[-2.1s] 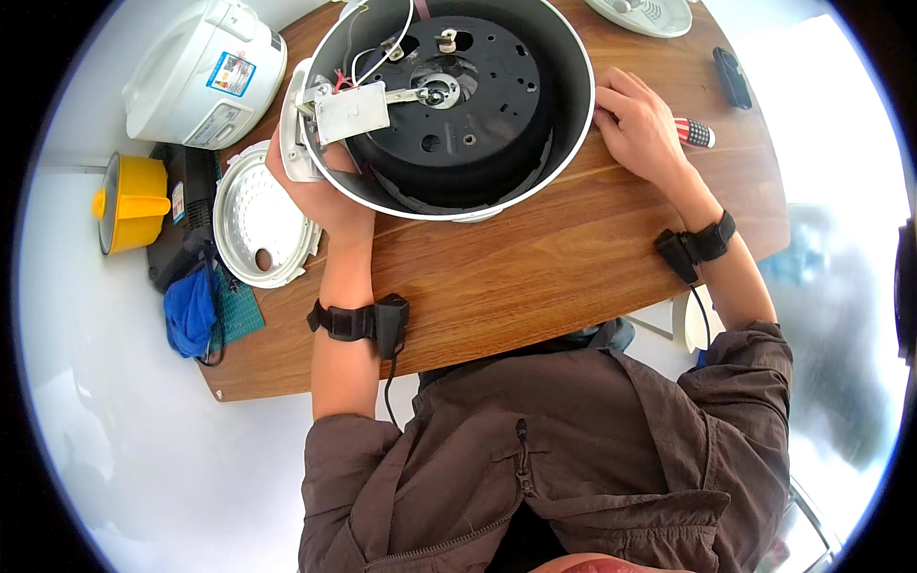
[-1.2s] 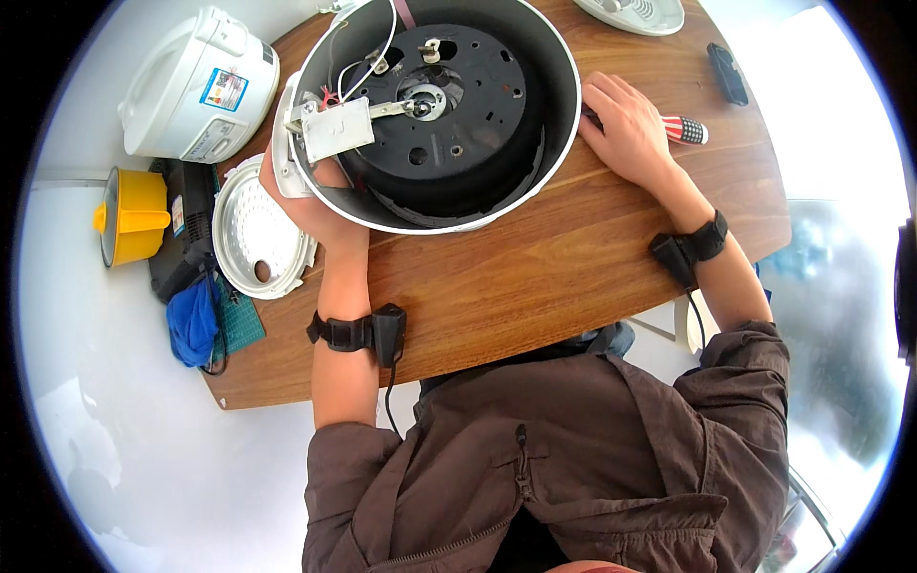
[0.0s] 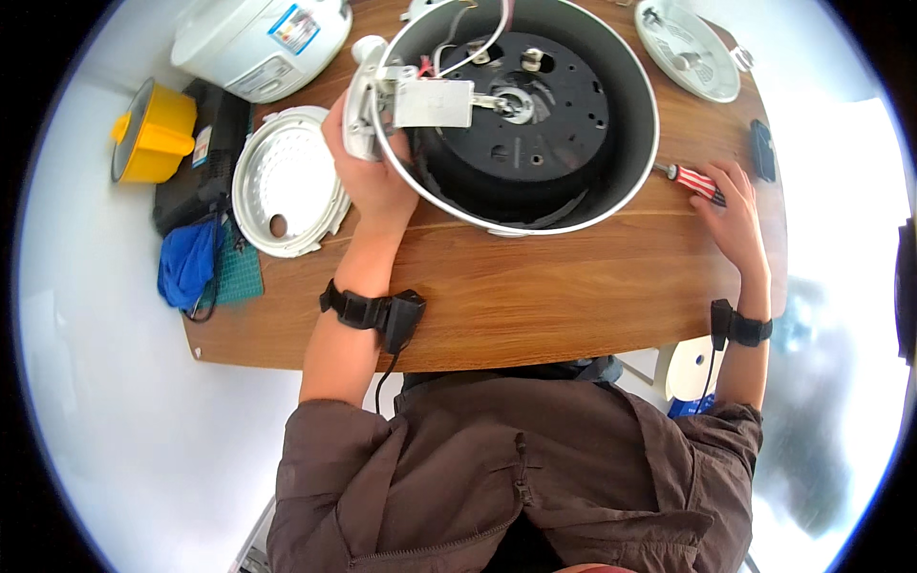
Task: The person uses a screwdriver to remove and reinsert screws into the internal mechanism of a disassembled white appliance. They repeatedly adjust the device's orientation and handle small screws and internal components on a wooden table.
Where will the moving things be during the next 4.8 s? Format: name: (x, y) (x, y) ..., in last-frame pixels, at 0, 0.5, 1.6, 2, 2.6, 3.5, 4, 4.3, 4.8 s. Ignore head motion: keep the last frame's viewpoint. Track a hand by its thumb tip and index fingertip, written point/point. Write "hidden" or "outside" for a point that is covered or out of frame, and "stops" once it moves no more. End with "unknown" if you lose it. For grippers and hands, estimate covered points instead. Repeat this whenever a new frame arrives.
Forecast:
stars-and-stripes screwdriver: (686, 178) (731, 171) (594, 141) (552, 129) (517, 123) stops
left hand: (396, 115)/(358, 88) (400, 115)/(367, 84) (407, 93)/(379, 55) (402, 96)/(372, 63) (416, 93)/(374, 64) (404, 99)/(377, 65) (405, 99)/(381, 63) (409, 99)/(383, 66) (413, 98)/(386, 68)
right hand: (699, 198)/(704, 168) (735, 191)/(740, 168) (631, 183)/(629, 131) (596, 170)/(596, 120) (567, 166)/(568, 107) (575, 161)/(572, 115) stops

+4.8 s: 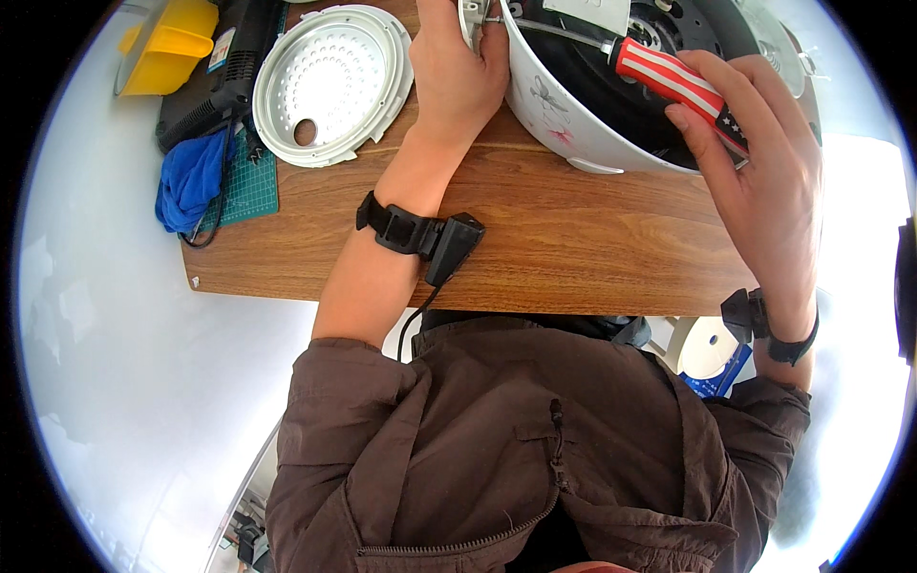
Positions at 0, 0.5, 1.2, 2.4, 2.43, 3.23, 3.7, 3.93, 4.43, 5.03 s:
stars-and-stripes screwdriver: (632, 57) (632, 58) (643, 62) (646, 75) stops
left hand: (503, 6)/outside (503, 1)/outside (516, 18)/outside (513, 23)/outside (512, 23)/outside (507, 22)/outside (503, 24)/outside (503, 23)/outside (503, 23)/outside (511, 22)/outside
right hand: (684, 117)/(689, 65) (684, 128)/(682, 67) (725, 118)/(735, 77) (731, 118)/(742, 80) (732, 117)/(744, 80) (736, 107)/(740, 73) (724, 109)/(734, 77) (724, 107)/(739, 60) (722, 102)/(732, 67) (729, 108)/(737, 68)

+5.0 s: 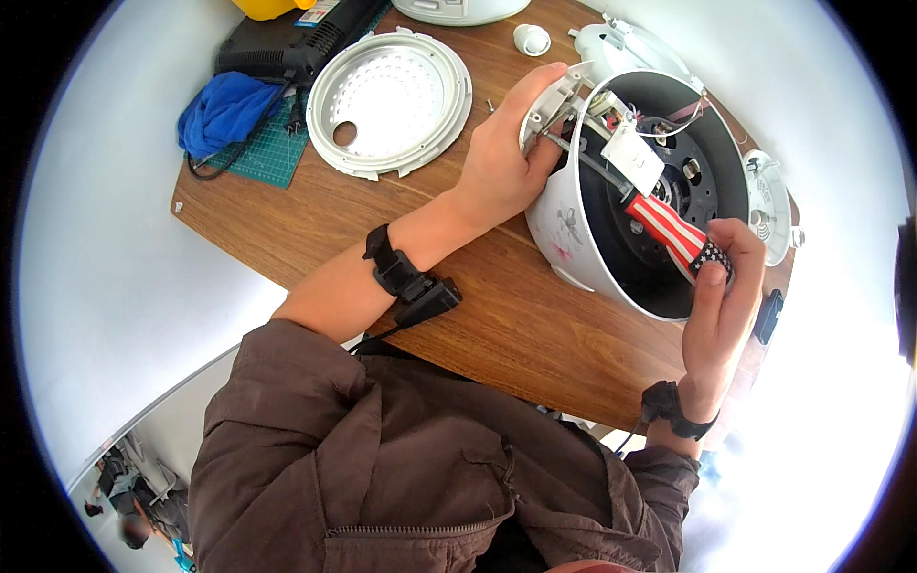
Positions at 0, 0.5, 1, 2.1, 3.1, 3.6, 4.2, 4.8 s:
left hand: (558, 125)/(560, 70) (550, 122)/(558, 63) (558, 122)/(560, 69) (553, 119)/(556, 62) (552, 121)/(562, 64) (553, 121)/(565, 65) (559, 125)/(572, 72) (564, 127)/(580, 72)
right hand: (696, 258)/(718, 228) (695, 257)/(713, 226) (688, 252)/(716, 229) (692, 250)/(714, 219) (706, 246)/(718, 221) (674, 252)/(702, 232) (681, 250)/(700, 226) (695, 246)/(701, 230)

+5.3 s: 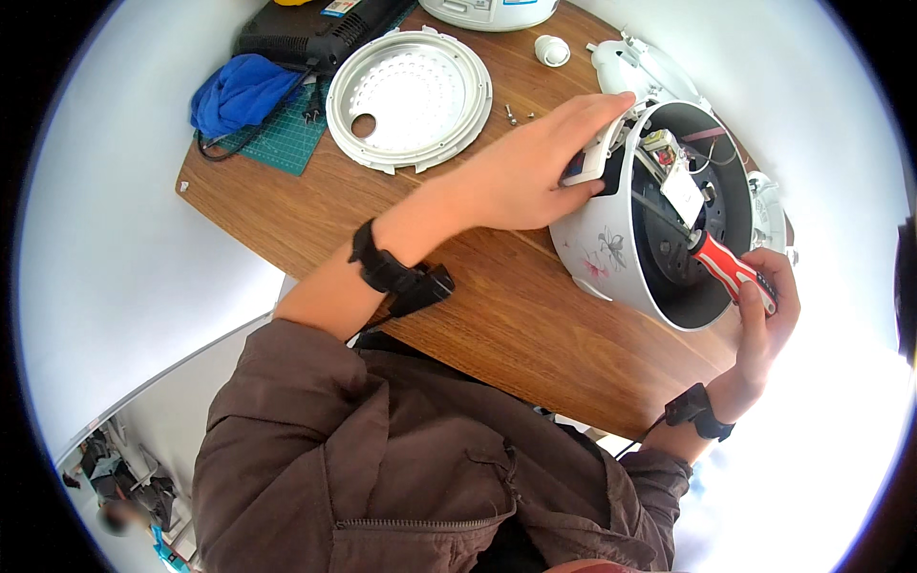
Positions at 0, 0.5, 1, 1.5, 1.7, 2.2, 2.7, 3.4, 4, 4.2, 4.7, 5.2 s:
white rice cooker body with exposed wiring: (662, 212) (653, 201) (653, 201) (653, 201) (653, 201) (653, 201) (653, 201) (653, 201) (653, 201) (653, 201) (653, 201) (647, 191)
stars-and-stripes screwdriver: (705, 248) (705, 250) (703, 250) (703, 253) (704, 254) (704, 253) (702, 257) (708, 256) (700, 251) (702, 249) (720, 242) (758, 234)
small silver screw: (509, 113) (509, 113) (508, 119) (496, 116) hidden hidden hidden (566, 94) (607, 150) (606, 150) (603, 105) (688, 106)
left hand: (590, 179)/(631, 98) (515, 81)/(529, 55) (499, 110)/(506, 106) (489, 101)/(494, 93) (490, 108)/(493, 101) (491, 118)/(496, 107) (508, 86)/(522, 66) (541, 95)/(543, 72) (584, 157)/(586, 132) (595, 159)/(598, 133) (640, 166)/(660, 104) (538, 229)/(565, 65)
right hand: (746, 278)/(746, 259) (746, 280)/(746, 261) (746, 282)/(745, 263) (747, 285)/(747, 265) (747, 286)/(746, 266) (747, 285)/(746, 264) (747, 291)/(747, 268) (758, 321)/(759, 278) (740, 315)/(754, 273) (754, 307)/(751, 268) (778, 310)/(750, 258) (801, 293)/(782, 253)

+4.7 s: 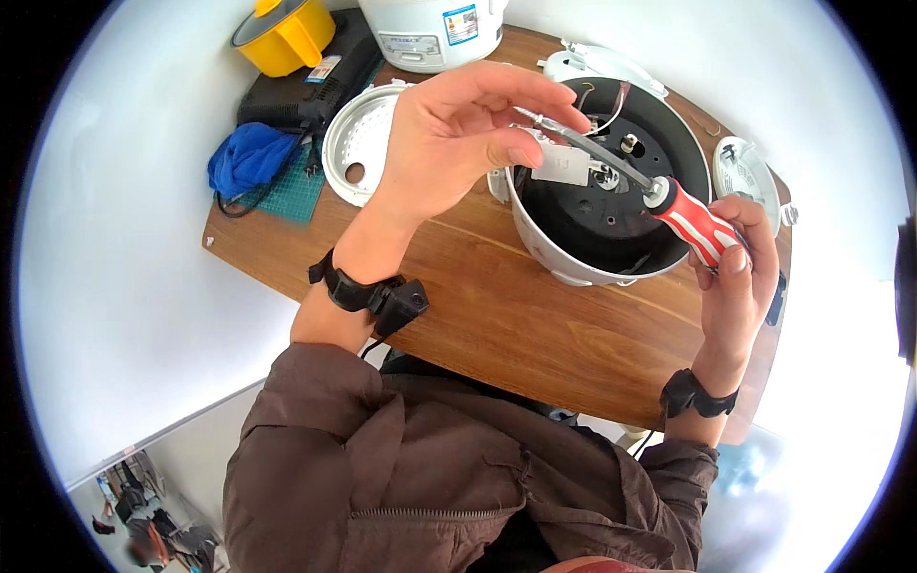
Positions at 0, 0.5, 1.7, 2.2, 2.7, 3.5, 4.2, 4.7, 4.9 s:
white rice cooker body with exposed wiring: (609, 179) (600, 177) (604, 186) (591, 193) (593, 188) (591, 185) (586, 187) (583, 194) (585, 194)
stars-and-stripes screwdriver: (668, 201) (715, 185) (717, 203) (683, 208) (677, 206) (673, 214) (662, 203) (632, 183) (636, 180)
small silver screw: (524, 112) (615, 88) (640, 140) (573, 163) (569, 161) (552, 171) (539, 165) (531, 157) (533, 153)
left hand: (528, 149)/(551, 95) (506, 233)/(503, 87) (510, 204)/(505, 104) (510, 206)/(497, 115) (500, 129)/(508, 130) (480, 149)/(493, 158) (488, 142)/(493, 156) (478, 152)/(503, 159) (482, 152)/(508, 154)
right hand: (738, 245)/(709, 209) (769, 226)/(748, 197) (759, 222)/(748, 211) (733, 226)/(739, 210) (730, 225)/(734, 211) (727, 237)/(728, 209) (716, 226)/(720, 194) (689, 202)/(691, 174) (689, 201)/(692, 173)

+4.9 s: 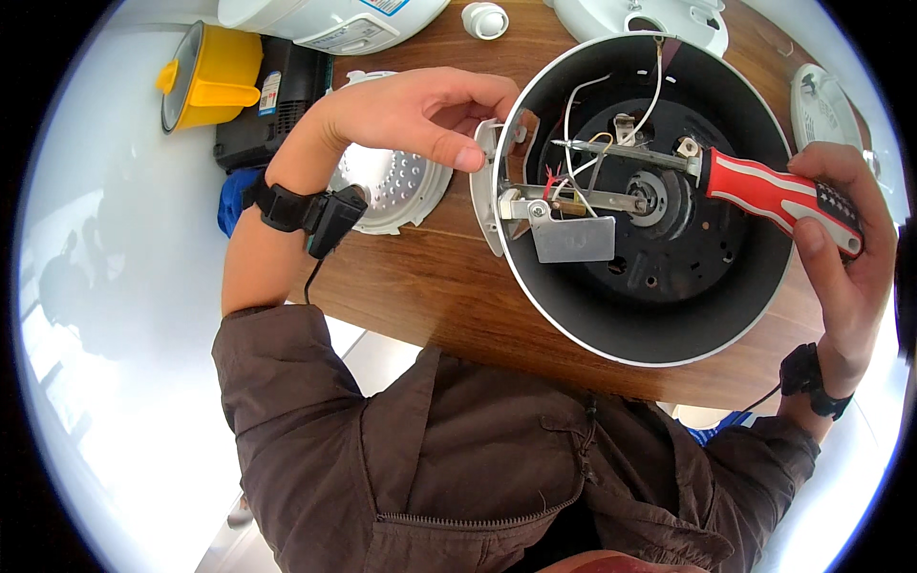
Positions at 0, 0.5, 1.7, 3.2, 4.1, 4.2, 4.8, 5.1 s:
stars-and-stripes screwdriver: (715, 173) (668, 175) (648, 151) (639, 133) (635, 137) (636, 137) (640, 141) (643, 142)
small silver screw: (560, 142) (535, 157) hidden hidden hidden hidden hidden hidden
right hand: (789, 230)/(795, 165) (761, 225)/(764, 157) (738, 188)/(739, 128) (741, 168)/(719, 98) (738, 150)/(737, 79) (738, 151)/(736, 80) (738, 171)/(740, 77) (735, 177)/(739, 83)

